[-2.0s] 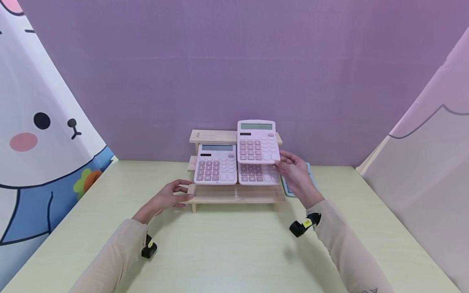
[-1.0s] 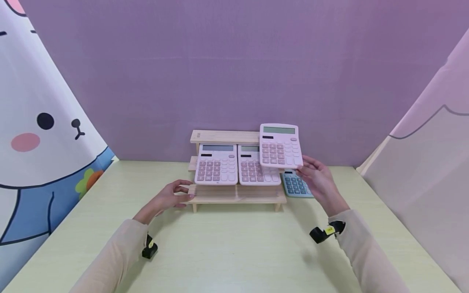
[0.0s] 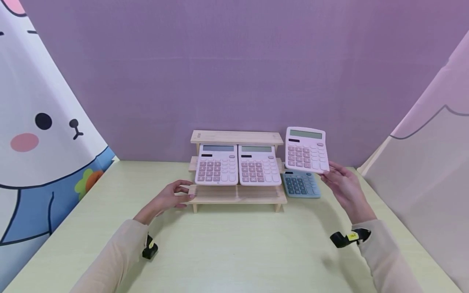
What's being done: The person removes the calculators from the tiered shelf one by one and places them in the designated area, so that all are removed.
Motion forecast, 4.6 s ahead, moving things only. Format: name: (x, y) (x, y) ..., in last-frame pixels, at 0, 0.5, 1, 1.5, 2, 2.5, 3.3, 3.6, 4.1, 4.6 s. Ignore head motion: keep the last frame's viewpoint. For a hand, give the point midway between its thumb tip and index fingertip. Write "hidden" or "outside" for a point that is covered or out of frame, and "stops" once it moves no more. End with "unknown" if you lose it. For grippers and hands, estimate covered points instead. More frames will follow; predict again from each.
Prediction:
pink calculator: (306, 150) (313, 157) (321, 166) (326, 174) (332, 177) (333, 179) stops
right hand: (324, 167) (331, 174) (339, 183) (346, 190) (351, 193) stops

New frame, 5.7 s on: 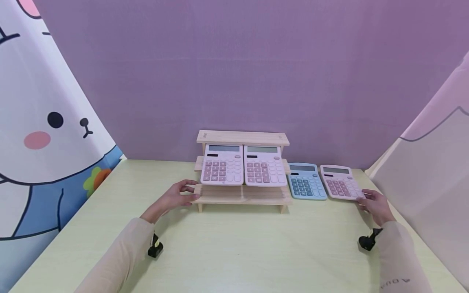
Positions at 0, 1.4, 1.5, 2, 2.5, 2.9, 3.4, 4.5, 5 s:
right hand: (359, 195) (362, 196) (363, 195) (358, 191) (347, 191) (338, 193) (328, 194) (303, 191) (291, 187)

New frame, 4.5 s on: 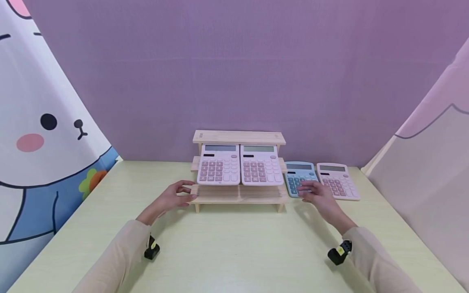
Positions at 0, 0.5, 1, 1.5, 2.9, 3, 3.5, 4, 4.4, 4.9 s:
pink calculator: (261, 164) (261, 164) (261, 164) (261, 165) (263, 167) (263, 167) (263, 167) (267, 167) (275, 169) (286, 171)
right hand: (299, 189) (288, 185) (281, 182) (280, 179) (282, 180) (283, 180) (283, 181) (287, 182) (295, 183) (306, 186)

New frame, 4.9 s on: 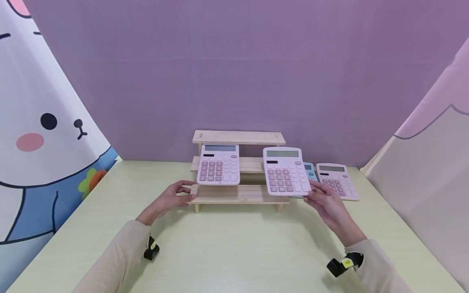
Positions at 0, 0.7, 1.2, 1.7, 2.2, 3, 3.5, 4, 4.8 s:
pink calculator: (286, 171) (302, 175) (311, 180) (315, 189) (315, 197) (313, 205) stops
right hand: (306, 187) (324, 194) (334, 200) (338, 209) (339, 215) (337, 221) (336, 221) stops

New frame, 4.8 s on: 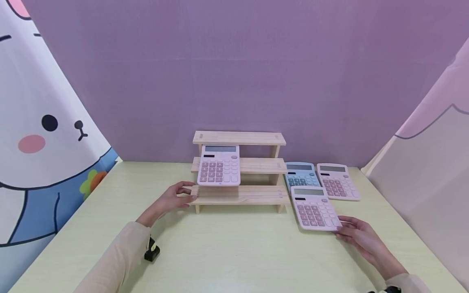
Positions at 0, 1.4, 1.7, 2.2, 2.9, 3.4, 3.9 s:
right hand: (336, 224) (336, 227) (336, 227) (338, 226) (332, 217) (315, 213) (300, 211)

